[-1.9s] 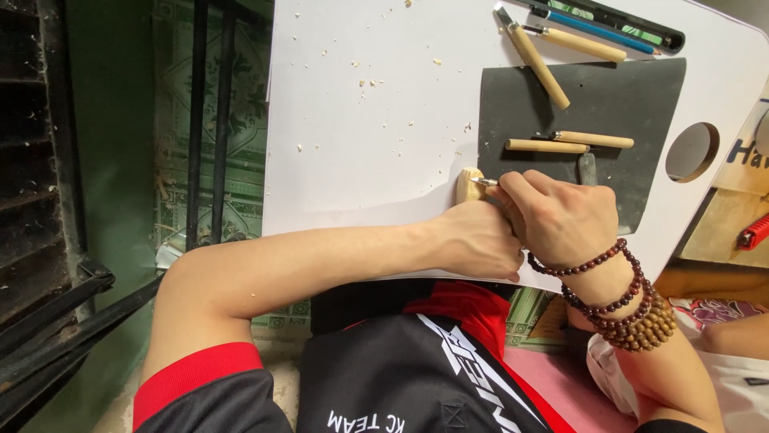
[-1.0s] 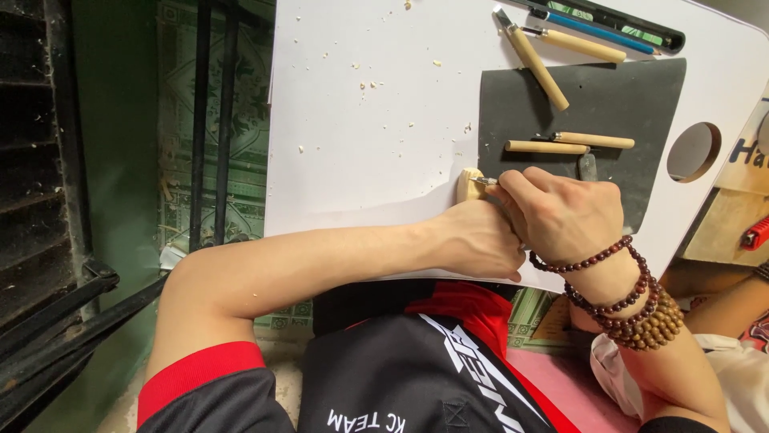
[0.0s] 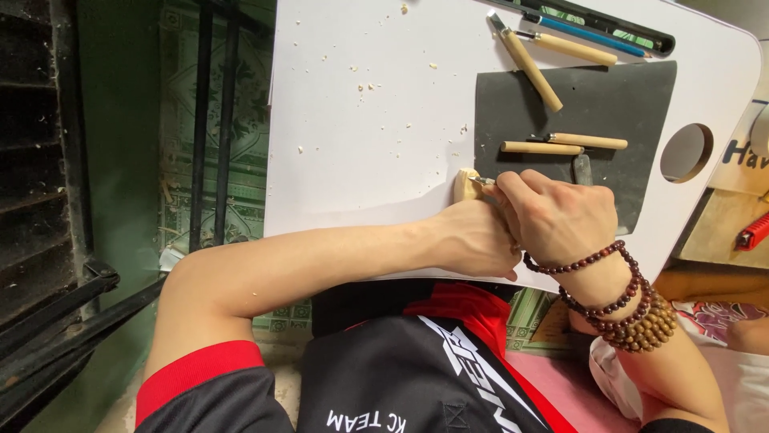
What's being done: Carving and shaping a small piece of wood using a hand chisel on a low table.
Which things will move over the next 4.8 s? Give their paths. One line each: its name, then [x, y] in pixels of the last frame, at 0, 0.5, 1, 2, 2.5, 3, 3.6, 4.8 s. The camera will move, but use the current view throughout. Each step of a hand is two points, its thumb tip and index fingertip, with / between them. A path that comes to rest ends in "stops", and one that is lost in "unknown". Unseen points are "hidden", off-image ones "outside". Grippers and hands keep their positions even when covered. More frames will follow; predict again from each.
small hand chisel with metal tip: [491, 183] [490, 182] [492, 183] [495, 180] [497, 179] [489, 174] [528, 169] [528, 212]
left hand: [521, 274]/[498, 250] [518, 277]/[498, 251] [523, 279]/[493, 254] [522, 279]/[498, 254] [520, 280]/[500, 252] [514, 281]/[484, 252] [513, 280]/[488, 255] [451, 224]/[452, 187]
right hand: [497, 187]/[513, 195] [498, 182]/[513, 194] [499, 183]/[511, 192] [498, 181]/[514, 191] [499, 180]/[511, 189] [493, 174]/[525, 191] [533, 174]/[542, 175] [532, 215]/[528, 205]

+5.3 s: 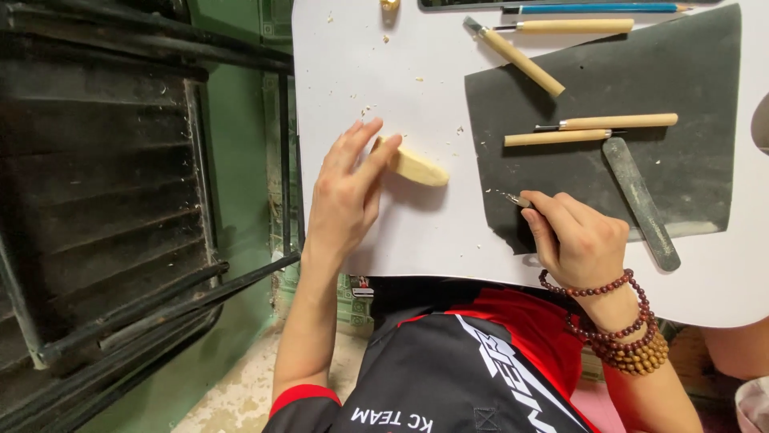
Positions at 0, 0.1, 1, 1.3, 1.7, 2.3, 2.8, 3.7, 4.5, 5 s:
small pale wood piece: [411, 165] [411, 164] [413, 145] [406, 141] stops
small hand chisel with metal tip: [524, 203] [520, 203] [463, 165] [464, 165] [464, 165] [460, 164] [461, 162] [461, 162] [462, 164] [458, 155]
left hand: [385, 164]/[399, 140] [385, 152]/[395, 124] [450, 81]/[446, 64] [434, 69]/[429, 93] [433, 66]/[416, 89] stops
right hand: [530, 208]/[526, 198] [525, 208]/[523, 200] [461, 162]/[481, 168] [459, 164]/[490, 173] [455, 167]/[490, 175] [451, 165]/[486, 174] [452, 165]/[488, 177] [452, 165]/[487, 174] [452, 167]/[491, 177] [448, 160]/[486, 170]

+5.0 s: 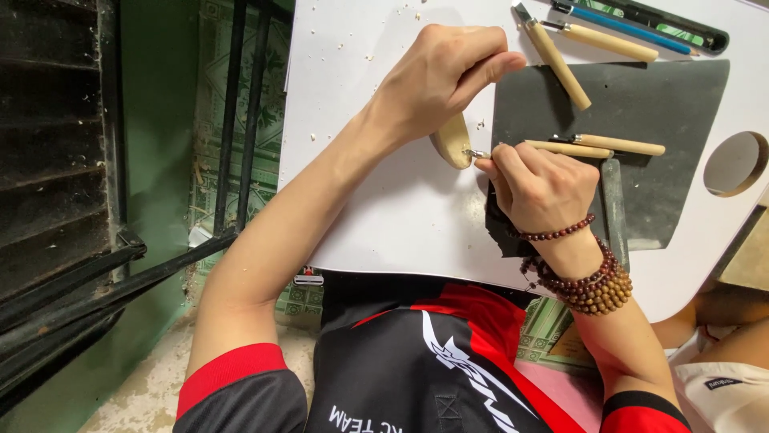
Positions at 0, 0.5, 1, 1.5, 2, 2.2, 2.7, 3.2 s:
small pale wood piece: [451, 135] [449, 136] [449, 135] [447, 137] [449, 137] [454, 136] [453, 143] [460, 201]
small hand chisel with metal tip: [488, 155] [488, 165] [488, 160] [485, 166] [481, 155] [502, 156] [517, 171] [512, 170]
left hand: [517, 56]/[475, 75] [515, 59]/[474, 76] [514, 55]/[475, 74] [514, 57]/[473, 76] [515, 58]/[472, 77] [515, 53]/[470, 74] [454, 166]/[445, 124] [471, 210]/[453, 177]
right hand: [480, 159]/[511, 175] [481, 165]/[510, 183] [481, 164]/[510, 181] [476, 168]/[510, 188] [473, 155]/[508, 176] [505, 160]/[507, 160] [516, 182]/[515, 163] [515, 186]/[516, 171]

